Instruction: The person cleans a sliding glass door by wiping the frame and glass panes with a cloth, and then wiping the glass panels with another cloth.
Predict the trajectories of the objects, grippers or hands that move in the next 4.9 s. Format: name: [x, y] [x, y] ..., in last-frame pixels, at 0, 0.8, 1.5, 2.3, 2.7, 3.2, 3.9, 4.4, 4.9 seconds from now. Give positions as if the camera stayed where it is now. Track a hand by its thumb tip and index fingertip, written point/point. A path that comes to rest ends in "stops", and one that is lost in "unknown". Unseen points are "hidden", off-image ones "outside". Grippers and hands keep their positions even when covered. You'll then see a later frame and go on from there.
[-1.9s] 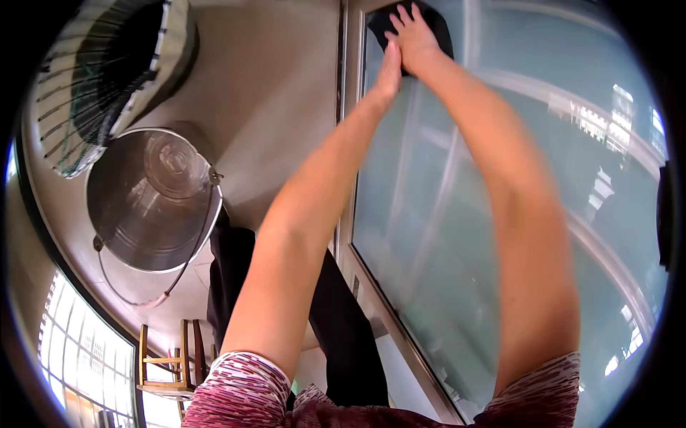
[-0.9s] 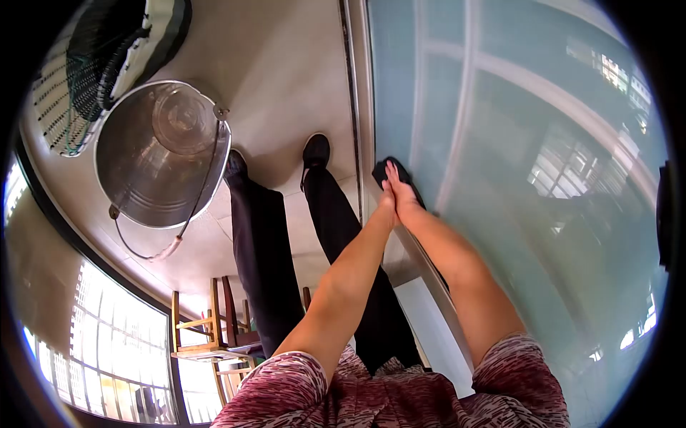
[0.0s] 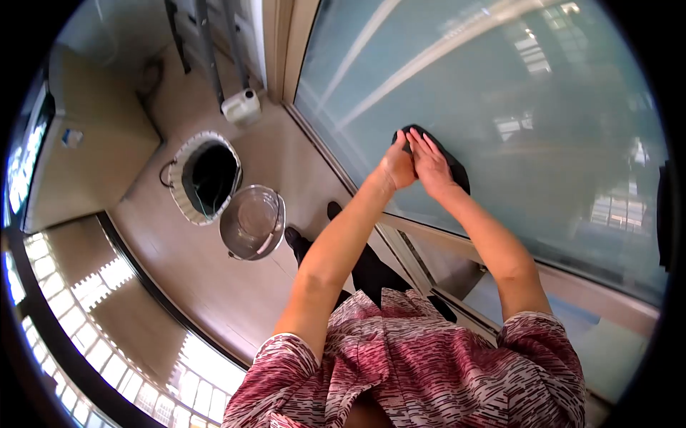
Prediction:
black cleaning cloth: [434, 157] [551, 259] [550, 276] [535, 269] [538, 280] [536, 306] [535, 323] [534, 317] [533, 327]
sliding frosted glass door panel: [504, 112] [504, 112] hidden hidden hidden [656, 263] [626, 313] [607, 345] [608, 339]
left hand: [399, 129]/[429, 152] outside outside outside outside outside [504, 111]/[482, 95] [534, 208]/[515, 193] [542, 259]/[532, 247]
right hand: [419, 159]/[412, 138] [564, 258]/[564, 256] [573, 269]/[562, 274] [555, 263]/[544, 268] [557, 277]/[547, 282] [555, 310]/[546, 309] [556, 318]/[547, 320] [551, 311]/[545, 318] [548, 322]/[543, 331]

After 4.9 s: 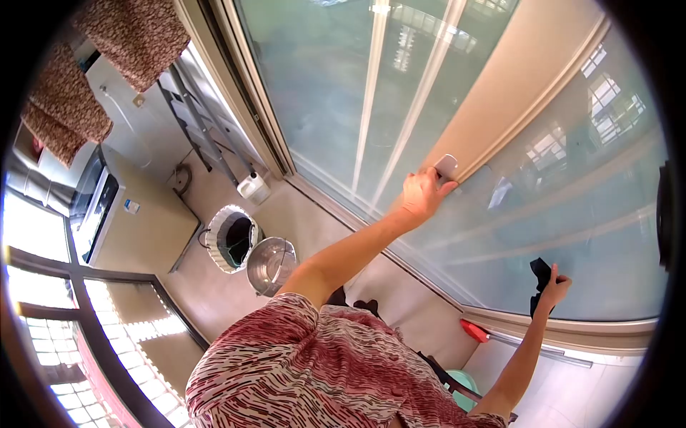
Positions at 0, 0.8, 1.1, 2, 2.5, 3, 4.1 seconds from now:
black cleaning cloth: [540, 278] [539, 278] [538, 278] [489, 258] [458, 236] [423, 192] outside
sliding frosted glass door panel: [573, 198] [589, 209] [597, 206] [619, 208] hidden hidden hidden
left hand: [454, 185]/[434, 181] [453, 184]/[436, 180] [453, 185]/[436, 181] [459, 193]/[441, 190] [455, 210]/[449, 214] [448, 166]/[437, 159] outside
right hand: [553, 263]/[558, 278] [551, 264]/[556, 277] [551, 264]/[557, 277] [491, 259]/[489, 229] [462, 226]/[458, 218] [427, 215]/[429, 210] outside

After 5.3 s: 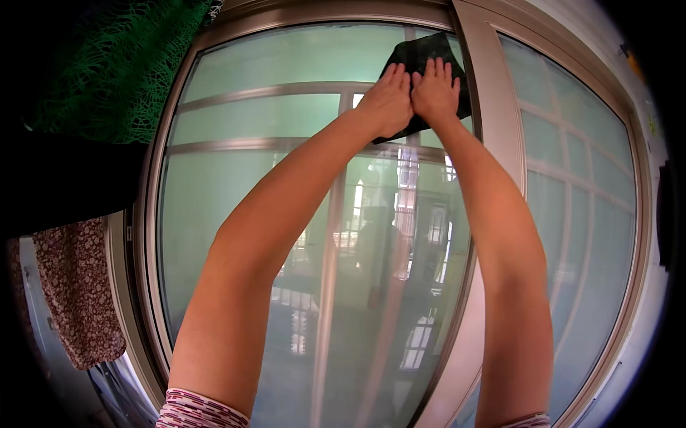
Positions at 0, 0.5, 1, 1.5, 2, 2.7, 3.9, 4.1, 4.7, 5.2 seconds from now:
black cleaning cloth: [423, 83] [431, 70] [327, 63] [262, 68] [226, 118] [186, 196] [413, 355] [392, 387] [236, 348] [200, 379]
left hand: [409, 105]/[407, 75] [424, 87]/[414, 58] [315, 76]/[306, 52] [252, 83]/[246, 62] [199, 115]/[192, 95] [189, 223]/[173, 199] [376, 384]/[388, 361] [361, 411]/[368, 390] [253, 378]/[229, 354] [216, 391]/[197, 375]
right hand: [416, 74]/[434, 59] [421, 49]/[435, 36] [310, 49]/[317, 35] [248, 56]/[251, 41] [198, 66]/[182, 59] [175, 197]/[169, 176] [391, 360]/[409, 340] [370, 392]/[381, 374] [228, 358]/[219, 343] [200, 384]/[188, 372]

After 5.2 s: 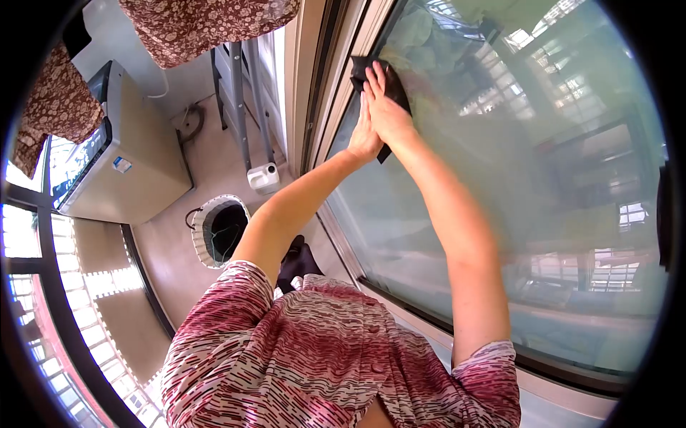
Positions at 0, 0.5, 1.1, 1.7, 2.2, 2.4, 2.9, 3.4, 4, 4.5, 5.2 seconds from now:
black cleaning cloth: [382, 98] [407, 209] [443, 284] [416, 285] [397, 287] [387, 282] [364, 255] [338, 191] [369, 213] [367, 311] [398, 335]
sliding frosted glass door panel: [552, 412] [552, 412] [552, 412] [552, 412] [552, 412] [552, 412] [552, 412] [552, 412] [552, 412] [552, 412] [504, 409]
left hand: [392, 124]/[382, 91] [407, 238]/[413, 213] [425, 310]/[436, 285] [400, 302]/[403, 290] [388, 277]/[390, 282] [376, 273]/[379, 279] [355, 252]/[357, 253] [346, 230]/[346, 228] [338, 232]/[342, 231] [405, 288]/[408, 285] [443, 350]/[452, 353]
right hand: [378, 106]/[370, 81] [397, 225]/[399, 205] [430, 293]/[433, 277] [408, 292]/[408, 281] [395, 298]/[389, 286] [388, 292]/[381, 284] [363, 256]/[358, 251] [333, 191]/[328, 184] [363, 218]/[362, 214] [382, 301]/[381, 297] [424, 323]/[424, 321]

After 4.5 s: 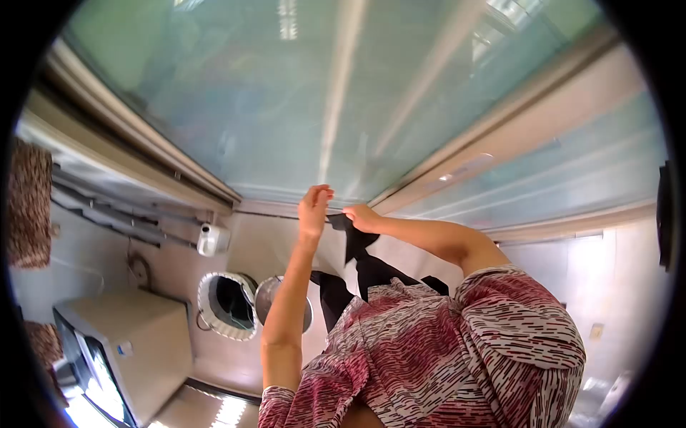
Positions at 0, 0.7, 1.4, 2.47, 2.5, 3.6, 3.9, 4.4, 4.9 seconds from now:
black cleaning cloth: [354, 235] [399, 223] [369, 211] [436, 252] [438, 252] [480, 173] [464, 144] [419, 105] [426, 41]
sliding frosted glass door panel: [573, 177] [539, 167] [541, 123] [452, 107] stops
left hand: [339, 189]/[341, 184] [436, 191]/[447, 185] [409, 182]/[421, 175] [429, 218]/[446, 212] [438, 221]/[455, 214] [428, 196]/[422, 196] [437, 177]/[432, 175] [445, 141]/[440, 127] [459, 74]/[464, 59]
right hand: [354, 216]/[350, 215] [405, 192]/[404, 190] [373, 188]/[371, 185] [436, 244]/[429, 243] [438, 244]/[431, 243] [477, 167]/[468, 167] [460, 138]/[451, 141] [415, 97]/[410, 102] [415, 16]/[400, 12]

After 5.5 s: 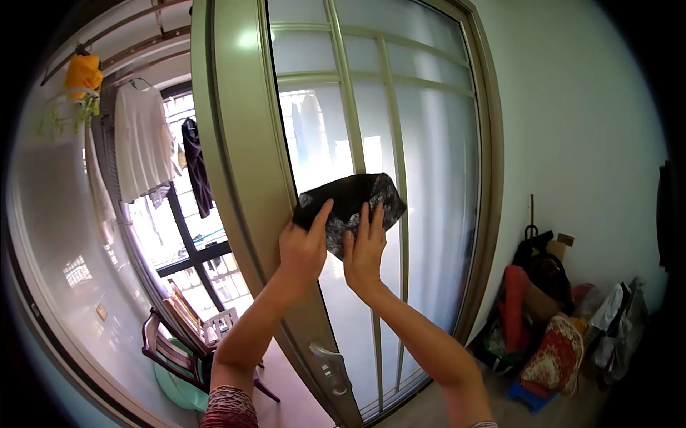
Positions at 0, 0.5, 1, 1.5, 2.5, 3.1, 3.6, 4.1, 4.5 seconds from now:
black cleaning cloth: [349, 210] [342, 174] [321, 48] [343, 14] [422, 54] [470, 100] [444, 146] [395, 221] [372, 293]
left hand: [319, 222]/[331, 202] [305, 177]/[312, 148] [300, 81]/[299, 48] [318, 49]/[315, 21] [410, 81]/[411, 54] [407, 86]/[408, 65] unknown
right hand: [350, 232]/[370, 205] [314, 191]/[320, 158] [297, 58]/[298, 36] [328, 9]/outside [410, 50]/[411, 33] [461, 97]/[464, 83] unknown

